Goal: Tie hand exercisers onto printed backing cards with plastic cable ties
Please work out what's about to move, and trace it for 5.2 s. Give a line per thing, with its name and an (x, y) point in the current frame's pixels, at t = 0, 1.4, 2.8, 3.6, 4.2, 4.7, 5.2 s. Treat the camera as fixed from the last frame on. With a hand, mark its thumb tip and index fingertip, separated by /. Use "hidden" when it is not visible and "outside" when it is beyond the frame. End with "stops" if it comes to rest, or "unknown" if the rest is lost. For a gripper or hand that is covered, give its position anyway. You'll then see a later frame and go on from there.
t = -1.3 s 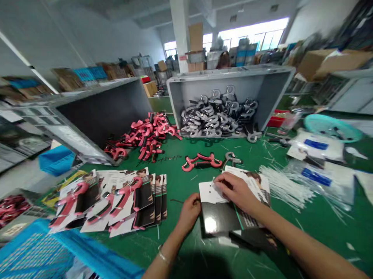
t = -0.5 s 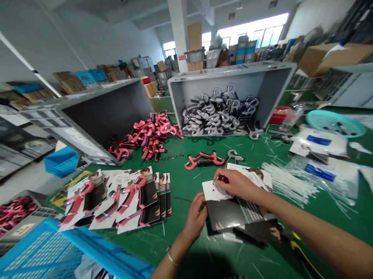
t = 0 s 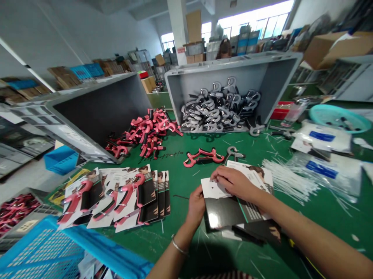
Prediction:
gray and black hand exerciser: (233, 153) hidden (244, 194) (244, 192) (245, 196) (248, 201) (240, 193)
pink and black hand exerciser: (213, 156) (219, 145) (265, 148) stops
printed backing card: (230, 203) (246, 200) (246, 208) (245, 207) (246, 208) (248, 209) (243, 206)
white plastic cable tie: (212, 181) (222, 208) hidden hidden hidden hidden (228, 214)
white plastic cable tie: hidden (247, 217) (244, 186) (242, 184) (243, 186) hidden hidden
left hand: (214, 192)/(212, 186) (216, 195)/(212, 187) (245, 186)/(246, 186) (243, 187)/(245, 187) (248, 184)/(248, 187) (249, 225)/(246, 209) (228, 213)/(227, 207)
right hand: (219, 178)/(213, 181) (234, 149)/(232, 147) (248, 194)/(247, 196) (247, 195)/(246, 199) (249, 189)/(245, 185) (253, 189)/(251, 187) (242, 216)/(237, 218)

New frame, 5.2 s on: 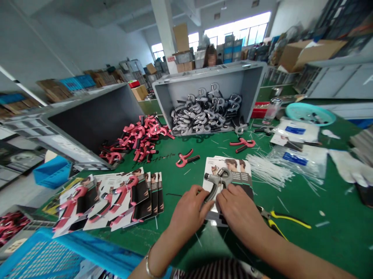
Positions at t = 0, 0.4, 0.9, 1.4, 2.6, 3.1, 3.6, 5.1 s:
gray and black hand exerciser: (220, 182) (219, 181) (220, 180) (225, 182) (224, 180) (223, 176) (220, 174) (230, 161)
printed backing card: (225, 194) (223, 192) (224, 191) (228, 192) (226, 191) (226, 190) (225, 185) (230, 165)
yellow-handled cutting pliers: (272, 217) (272, 217) (272, 217) (272, 217) (272, 217) (272, 217) (272, 217) (248, 166)
white plastic cable tie: (212, 202) (209, 200) (215, 192) (221, 199) (218, 196) (214, 188) (205, 183) hidden
left hand: (210, 200)/(210, 196) (204, 197)/(209, 199) (210, 195)/(211, 194) (218, 197)/(216, 197) (213, 195)/(215, 197) (210, 184)/(209, 187) (207, 188)/(207, 184) (220, 164)/(213, 158)
right hand: (222, 201)/(219, 204) (218, 203)/(218, 206) (219, 191)/(220, 194) (226, 200)/(230, 203) (220, 197)/(222, 198) (218, 188)/(220, 191) (212, 188)/(213, 191) (263, 159)/(240, 152)

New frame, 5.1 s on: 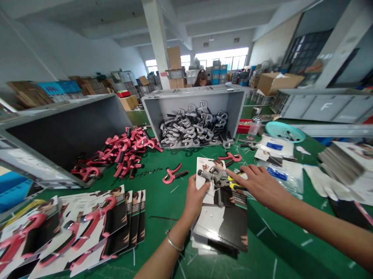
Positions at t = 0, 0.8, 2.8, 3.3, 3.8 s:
gray and black hand exerciser: (218, 179) (202, 171) (47, 223) stops
printed backing card: (217, 183) (198, 173) (51, 226) stops
printed backing card: (222, 219) (222, 219) (222, 207) (207, 189) (207, 187)
stack of printed backing cards: (221, 229) (221, 229) (220, 216) (211, 199) (208, 197)
yellow-handled cutting pliers: (234, 184) (228, 194) (267, 222) stops
left hand: (208, 182)/(201, 176) (195, 178)/(191, 172) unknown
right hand: (248, 178)/(227, 171) (235, 198)/(227, 186) (236, 209)/(228, 196) (229, 192)/(223, 189) (244, 194)/(244, 195)

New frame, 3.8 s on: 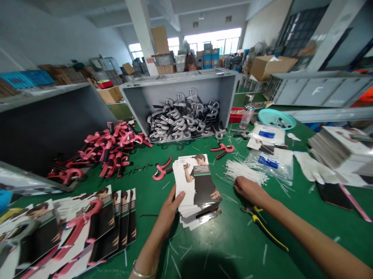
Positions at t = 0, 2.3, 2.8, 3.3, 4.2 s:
printed backing card: (197, 182) (173, 199) (172, 199) (171, 199) (176, 194)
white plastic cable tie: (235, 184) (166, 190) (168, 190) (167, 195) hidden
left hand: (183, 193)/(180, 182) (168, 201)/(167, 193) unknown
right hand: (236, 185)/(236, 187) (167, 187)/(168, 189) (171, 185)/(167, 190) (168, 195)/(168, 196) (233, 186)/(234, 188)

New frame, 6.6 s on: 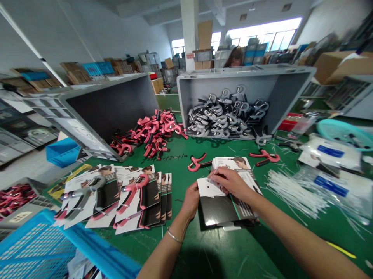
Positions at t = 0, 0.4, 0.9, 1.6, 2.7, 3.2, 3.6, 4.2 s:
pink and black hand exerciser: (267, 157) (267, 157) (267, 157) (267, 157) (267, 157) (265, 156) (264, 155) (233, 183)
printed backing card: (224, 201) (224, 201) (223, 202) (224, 202) (226, 202) (234, 188) (236, 187) (241, 190)
white plastic cable tie: (209, 179) (210, 178) (208, 180) (209, 187) (210, 183) hidden hidden hidden
left hand: (209, 188)/(208, 181) (210, 189)/(208, 182) (203, 205)/(207, 206) (209, 194)/(210, 188) (207, 180)/(206, 182) (224, 196)/(220, 192) (217, 195)/(213, 188) (220, 183)/(221, 178)
right hand: (212, 177)/(211, 181) (214, 175)/(211, 178) (212, 179)/(208, 181) (215, 183)/(208, 186) (225, 179)/(223, 179) unknown

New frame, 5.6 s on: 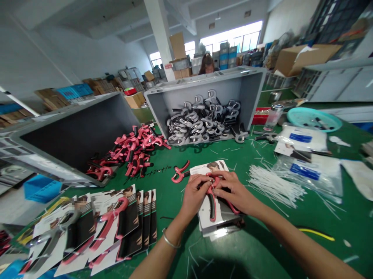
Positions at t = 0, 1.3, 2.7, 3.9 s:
pink and black hand exerciser: (213, 189) (215, 191) (204, 194) (208, 192)
left hand: (211, 183)/(213, 182) (219, 208)/(221, 210) (199, 208)/(202, 210) (208, 209)/(210, 203)
right hand: (215, 191)/(215, 195) (215, 182)/(212, 179) (212, 204)/(209, 206) (212, 207)/(214, 210)

